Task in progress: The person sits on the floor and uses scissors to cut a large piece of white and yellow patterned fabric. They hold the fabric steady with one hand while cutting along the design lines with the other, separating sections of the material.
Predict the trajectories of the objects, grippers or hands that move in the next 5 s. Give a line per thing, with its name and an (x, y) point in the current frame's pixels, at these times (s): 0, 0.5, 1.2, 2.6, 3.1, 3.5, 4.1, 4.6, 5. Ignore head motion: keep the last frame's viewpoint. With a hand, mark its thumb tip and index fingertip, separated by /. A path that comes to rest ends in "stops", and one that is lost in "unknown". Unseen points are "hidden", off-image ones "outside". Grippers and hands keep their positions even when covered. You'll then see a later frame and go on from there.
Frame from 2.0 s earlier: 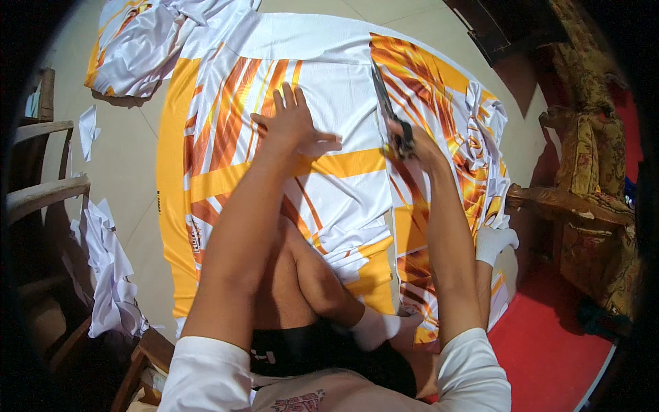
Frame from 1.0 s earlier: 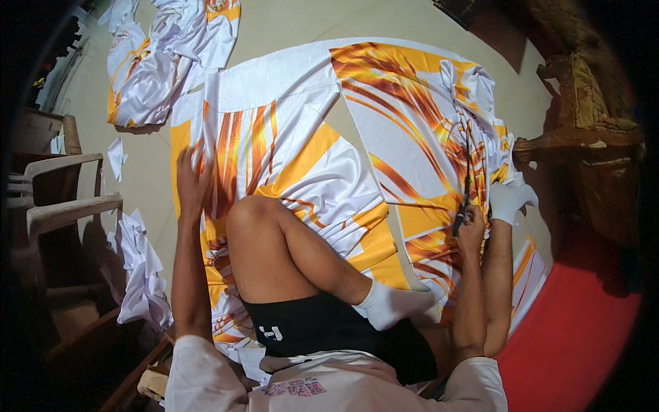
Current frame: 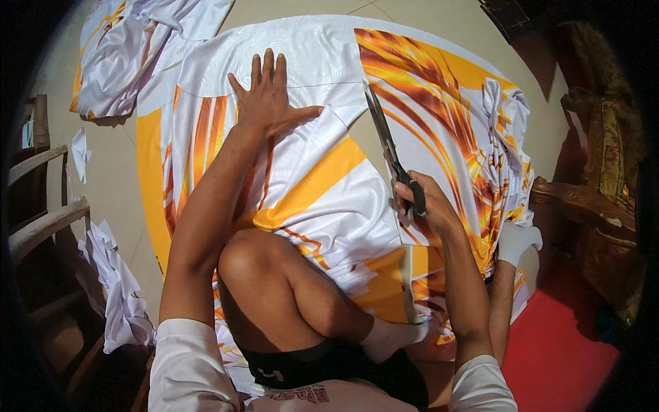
large black scissors: (394, 163) (381, 123) (377, 117) (367, 80) (366, 73) (363, 51) (366, 48) (481, 101) (490, 118)
white and yellow fabric printed with 88: (453, 154) (453, 154) (453, 154) (453, 154) (453, 154) (453, 154) (453, 154) (445, 161) (438, 166)
white and yellow striped fabric piece: (279, 179) (281, 182) (281, 182) (281, 182) (281, 182) (281, 182) (281, 182) (282, 183) (286, 191)
right hand: (395, 184)/(400, 194) (376, 136)/(386, 154) (365, 127)/(386, 144) (362, 82)/(372, 107) (355, 75)/(375, 95) (356, 53)/(369, 75) (354, 47)/(369, 66) (468, 115)/(474, 121) (484, 145)/(499, 134)

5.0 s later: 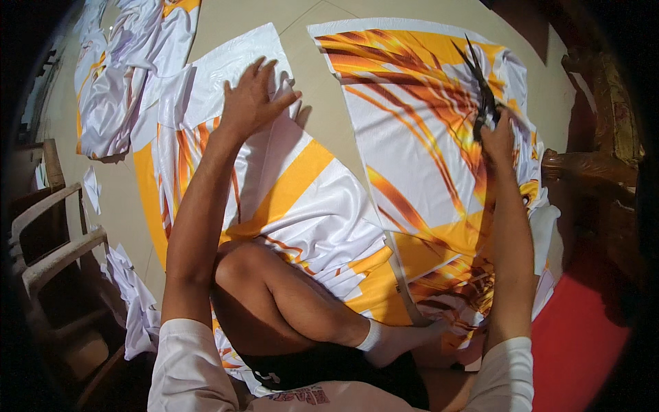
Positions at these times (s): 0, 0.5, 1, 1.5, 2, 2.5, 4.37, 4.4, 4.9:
large black scissors: (484, 93) (514, 138) (361, 271) (479, 295) (480, 303) (480, 305) (495, 299) (494, 298) (489, 257)
white and yellow fabric printed with 88: (438, 154) (463, 164) (453, 159) (453, 159) (453, 159) (453, 159) (404, 100) (397, 92) (400, 97)
white and yellow striped fabric piece: (268, 201) (262, 198) (228, 189) (303, 199) (288, 198) (176, 216) (162, 229) stops
left hand: (293, 99)/(267, 65) (195, 160)/(179, 145) (219, 134)/(202, 120) (367, 184)/(350, 135) (182, 253)/(185, 247) (185, 216)/(182, 212) (387, 111)/(375, 66) (410, 135)/(402, 89) (331, 170)/(301, 115)
right hand: (483, 123)/(497, 109) (507, 148)/(501, 147) (375, 301)/(387, 291) (451, 307)/(463, 301) (453, 311)/(461, 308) (459, 312)/(466, 310) (463, 309)/(472, 303) (466, 312)/(474, 306) (477, 258)/(486, 245)

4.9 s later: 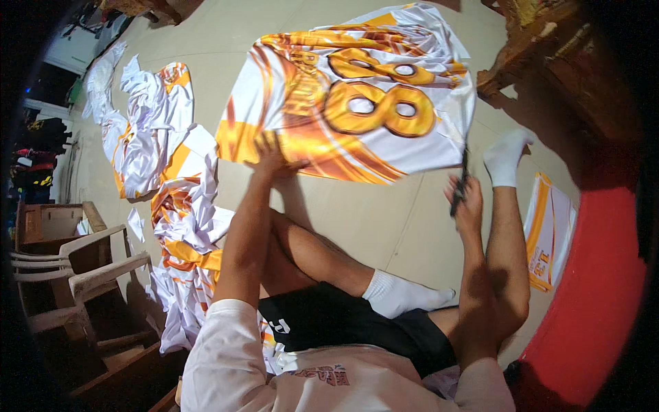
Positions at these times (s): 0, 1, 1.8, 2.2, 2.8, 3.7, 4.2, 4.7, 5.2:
large black scissors: (461, 183) (446, 184) (425, 77) (429, 52) (470, 99) (455, 163) (433, 108) (426, 75) (423, 50)
white and yellow fabric printed with 88: (350, 98) (333, 126) (326, 133) (342, 129) (356, 105) (322, 127) (317, 127) (338, 140) (339, 133)
left hand: (303, 162)/(273, 131) (286, 138)/(261, 116) (283, 153)/(240, 137) (289, 91)/(268, 63) (250, 147)/(248, 124) (231, 191)/(218, 171) (213, 185)/(196, 157) (290, 99)/(271, 78) (282, 62)/(291, 52)
right hand: (447, 187)/(456, 177) (439, 202)/(450, 193) (423, 106)/(437, 98) (434, 73)/(441, 62) (470, 130)/(479, 122) (450, 190)/(466, 184) (451, 143)/(457, 132) (432, 99)/(438, 87) (424, 51)/(429, 44)

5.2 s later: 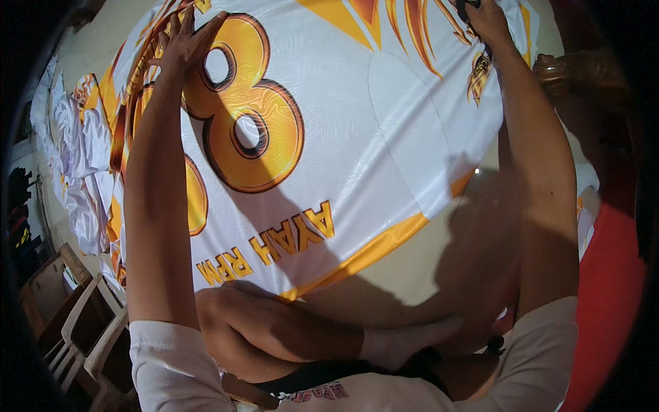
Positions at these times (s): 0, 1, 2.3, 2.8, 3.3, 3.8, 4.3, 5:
large black scissors: (463, 8) (520, 210) (489, 258) (488, 280) stops
white and yellow fabric printed with 88: (319, 113) (328, 102) (296, 89) (308, 103) (324, 138) (316, 154) (284, 163) (287, 167)
white and yellow striped fabric piece: (116, 257) (116, 257) (116, 257) (116, 257) (116, 257) (116, 257) (175, 347) outside
left hand: (215, 35)/(225, 15) (315, 136)/(301, 111) (347, 236)/(344, 227) (342, 240)/(331, 217) (187, 272)/(187, 263) (190, 270)/(179, 270) (180, 295)/(170, 295) (396, 269)/(381, 238)
right hand: (463, 9)/outside (501, 223)/(507, 219) (468, 271)/(476, 257) (480, 176)/(451, 148) (553, 271)/(521, 254) (504, 260)/(521, 250) (462, 272)/(491, 258) (459, 277)/(493, 268)

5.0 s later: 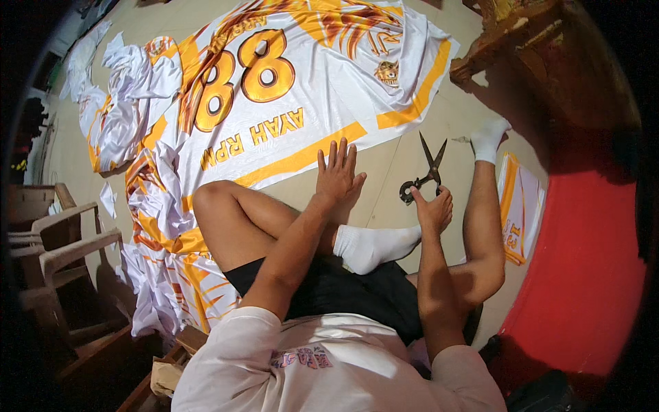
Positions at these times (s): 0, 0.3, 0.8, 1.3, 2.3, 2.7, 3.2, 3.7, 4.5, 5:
large black scissors: (432, 173) (436, 182) (442, 181) (426, 134) (423, 152) (448, 179) (446, 221) (410, 217) (404, 207) (404, 208)
white and yellow fabric printed with 88: (304, 82) (304, 82) (314, 90) (293, 88) (314, 95) (316, 108) stops
left hand: (362, 176)/(350, 147) (355, 178)/(340, 149) (221, 184)/(201, 166) (195, 196)/(183, 182) (213, 214)/(195, 198) (199, 174)/(185, 163) (353, 164)/(320, 129) (352, 183)/(318, 136) (350, 191)/(320, 138) (350, 191)/(320, 137)
right hand: (415, 193)/(443, 189) (431, 207)/(445, 200) (428, 196)/(434, 199) (411, 160)/(423, 156) (432, 174)/(438, 160) (445, 201)/(454, 197) (439, 237)/(443, 245) (414, 238)/(421, 243) (408, 226)/(418, 230) (408, 229)/(418, 231)

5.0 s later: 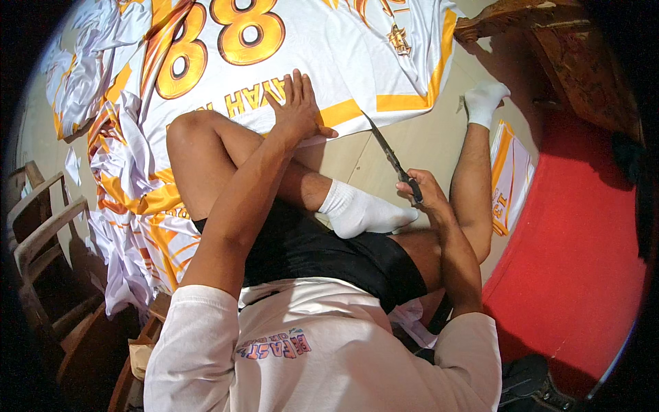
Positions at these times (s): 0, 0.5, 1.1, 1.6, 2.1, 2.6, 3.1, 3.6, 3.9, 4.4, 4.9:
large black scissors: (394, 162) (390, 152) (392, 154) (386, 147) (386, 146) (381, 137) (381, 138) (377, 129) (371, 124) (368, 120) (358, 107)
right hand: (395, 185)/(405, 188) (393, 171)/(398, 178) (391, 177)/(402, 181) (387, 169)/(397, 175) (384, 169)/(399, 174) (381, 159)/(395, 164) (380, 160)/(391, 166) (374, 147)/(388, 154) (370, 143)/(381, 152) (362, 137)/(374, 146) (354, 125)/(366, 137)

